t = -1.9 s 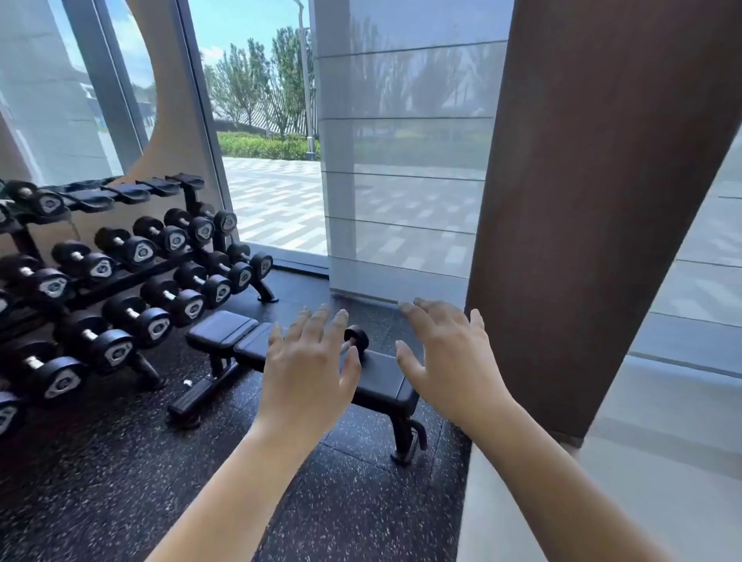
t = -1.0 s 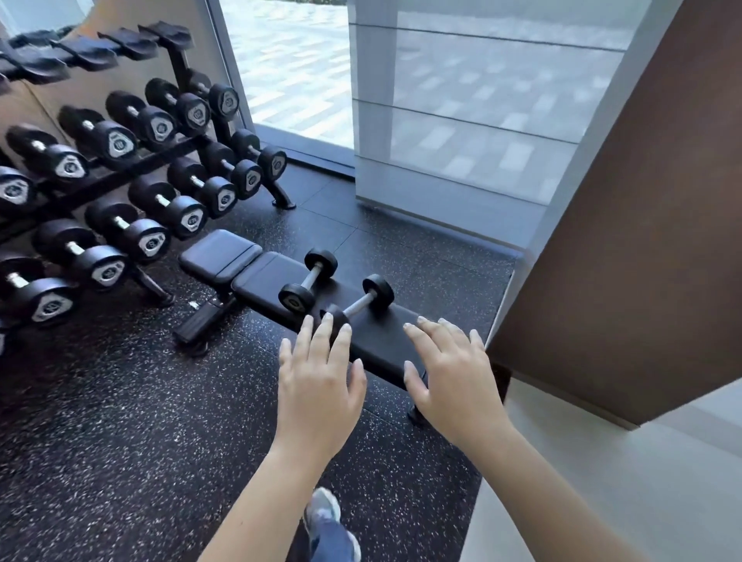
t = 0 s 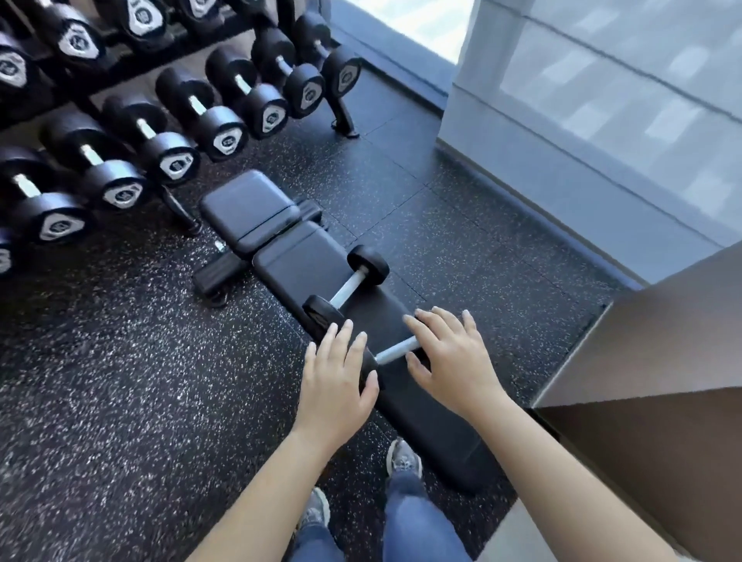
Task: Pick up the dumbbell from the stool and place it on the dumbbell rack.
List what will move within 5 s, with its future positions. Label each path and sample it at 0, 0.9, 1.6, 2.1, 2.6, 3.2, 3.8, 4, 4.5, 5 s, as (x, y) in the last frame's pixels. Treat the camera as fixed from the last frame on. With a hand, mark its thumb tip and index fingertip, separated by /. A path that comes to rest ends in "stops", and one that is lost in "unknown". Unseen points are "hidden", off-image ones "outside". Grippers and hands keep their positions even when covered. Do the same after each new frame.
black dumbbell with chrome handle: (400, 349) (400, 349) (401, 353) (413, 345) (437, 305) (307, 319) (81, 257) (61, 214) (12, 100) outside
left hand: (368, 378)/(359, 339) (377, 374)/(367, 349) (380, 375)/(374, 356) (381, 349)/(378, 342) (388, 318)/(383, 306) (236, 341)/(239, 321) outside outside outside outside
right hand: (415, 357)/(414, 321) (390, 363)/(384, 343) (385, 366)/(384, 357) (390, 365)/(390, 355) (401, 334)/(403, 318) (274, 359)/(283, 338) (44, 288)/(63, 271) (30, 247)/(36, 228) outside/(3, 116) outside

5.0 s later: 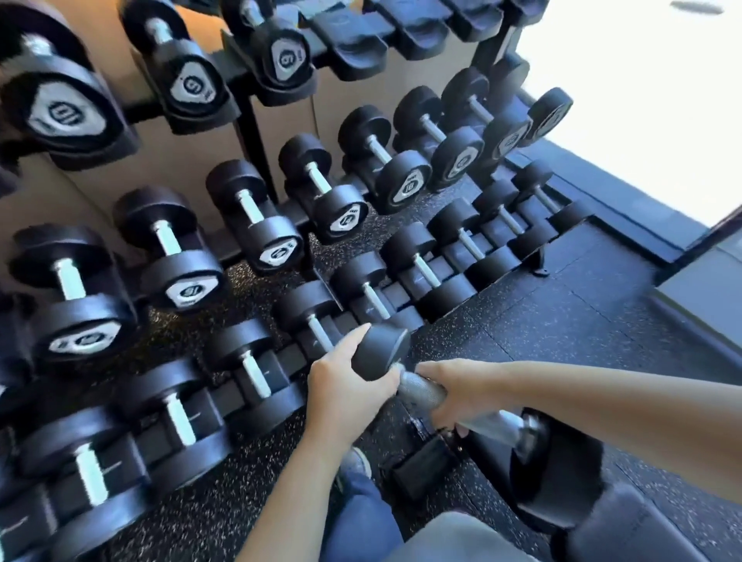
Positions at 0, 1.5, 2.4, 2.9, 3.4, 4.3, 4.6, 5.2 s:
black dumbbell with chrome handle: (457, 408) (467, 121) (425, 97) (386, 35) (359, 7) (343, 7) outside outside
left hand: (399, 368)/(373, 321) (434, 99)/(417, 80) (400, 72)/(391, 53) outside outside outside outside (359, 14)/outside
right hand: (434, 419)/(422, 398) (452, 142)/(447, 134) (407, 113)/(411, 102) (371, 39)/(376, 30) (347, 5)/(351, 3) (342, 3)/(346, 6) outside/(351, 0) (372, 28)/(365, 6)

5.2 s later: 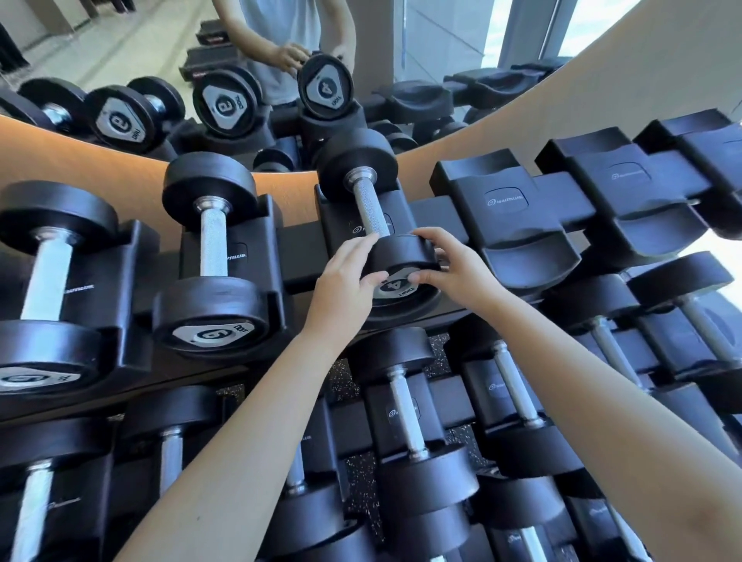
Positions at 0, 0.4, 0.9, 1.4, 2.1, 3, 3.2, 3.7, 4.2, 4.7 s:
left hand: (380, 269)/(375, 230) (358, 287)/(352, 252) (389, 268)/(381, 224) (374, 279)/(363, 242) (375, 273)/(365, 236) (365, 284)/(352, 249) (364, 280)/(354, 246) (357, 284)/(343, 252) (370, 327)/(356, 282) (470, 498)/(471, 447)
right hand: (407, 281)/(405, 238) (393, 277)/(383, 234) (408, 288)/(407, 236) (419, 276)/(409, 232) (411, 289)/(414, 238) (422, 278)/(422, 236) (423, 280)/(425, 238) (416, 280)/(416, 238) (430, 315)/(437, 272) (521, 497)/(535, 446)

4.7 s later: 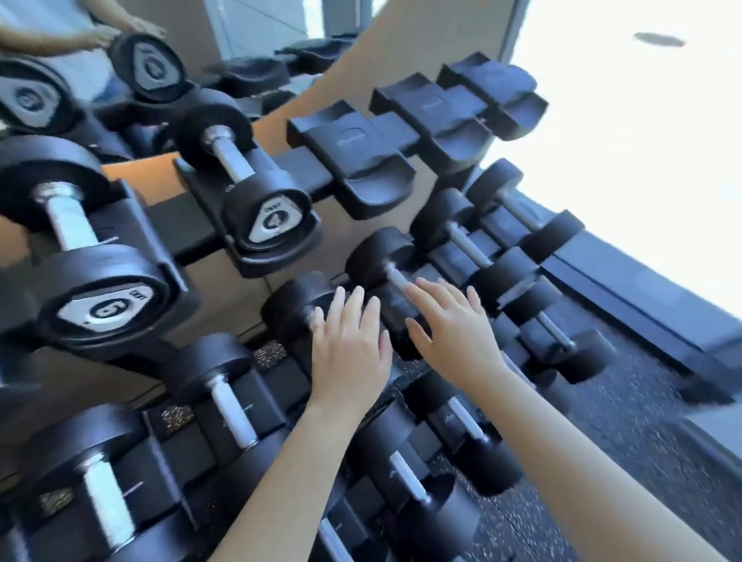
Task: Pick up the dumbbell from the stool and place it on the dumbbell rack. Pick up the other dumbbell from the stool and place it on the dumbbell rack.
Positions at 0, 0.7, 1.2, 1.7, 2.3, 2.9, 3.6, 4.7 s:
left hand: (379, 342)/(369, 307) (700, 471)/(707, 426) outside outside outside unknown
right hand: (411, 323)/(410, 287) outside outside outside unknown

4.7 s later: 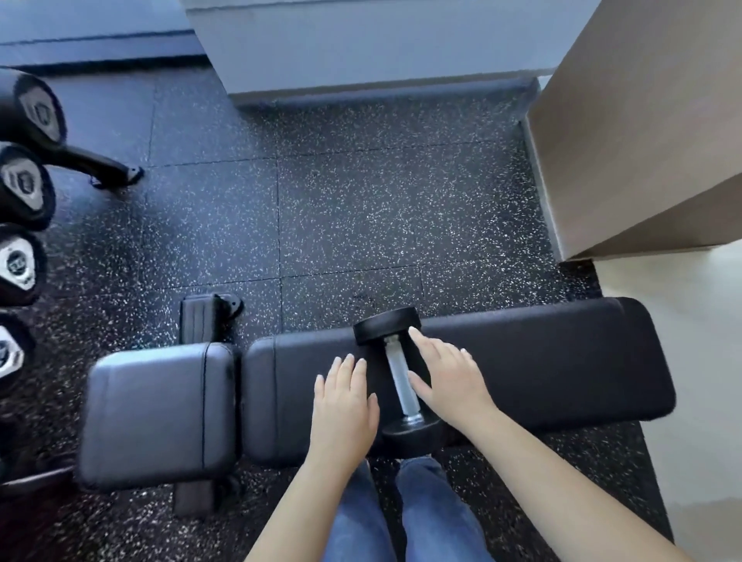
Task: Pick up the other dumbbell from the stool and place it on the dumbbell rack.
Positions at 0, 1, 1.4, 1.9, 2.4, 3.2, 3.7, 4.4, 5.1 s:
black dumbbell with chrome handle: (401, 378) (400, 385) (397, 395) (402, 412) outside hidden outside outside outside
left hand: (369, 390)/(358, 354) (390, 405)/(370, 377) (380, 439)/(362, 401) outside/(360, 485) outside unknown
right hand: (408, 366)/(413, 321) (386, 384)/(387, 367) (380, 395)/(385, 379) (369, 414)/(381, 397) outside/(172, 554) outside outside outside outside

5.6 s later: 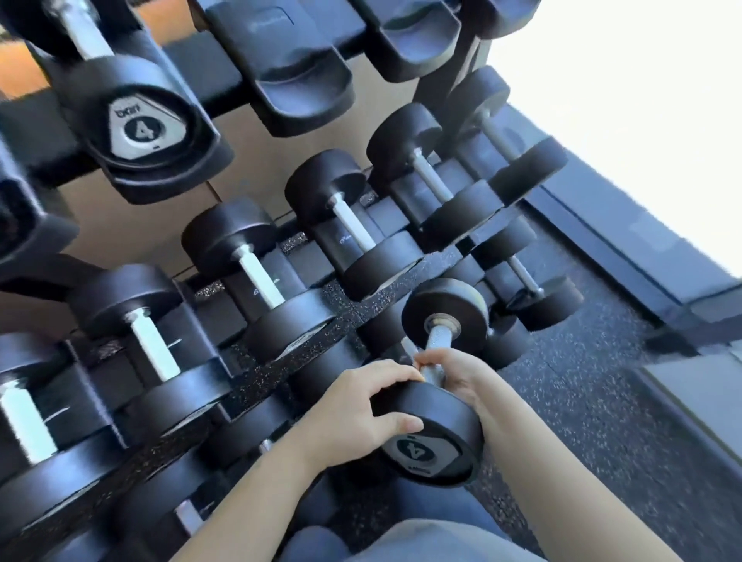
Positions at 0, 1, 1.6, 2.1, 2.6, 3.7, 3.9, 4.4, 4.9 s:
black dumbbell with chrome handle: (435, 365) (315, 256) (268, 46) outside outside outside outside outside outside
left hand: (422, 420)/(430, 374) (286, 340)/(290, 284) (263, 115)/(253, 57) (295, 40)/outside (280, 52)/(264, 8) (285, 40)/outside (284, 54)/(270, 7) (283, 74)/(254, 33) (289, 40)/outside
right hand: (414, 363)/(413, 358) (302, 261)/(307, 253) (266, 86)/(270, 78) (270, 9)/outside (255, 11)/outside (322, 59)/(314, 8) (322, 54)/(310, 8) (310, 39)/outside (332, 70)/(318, 28)

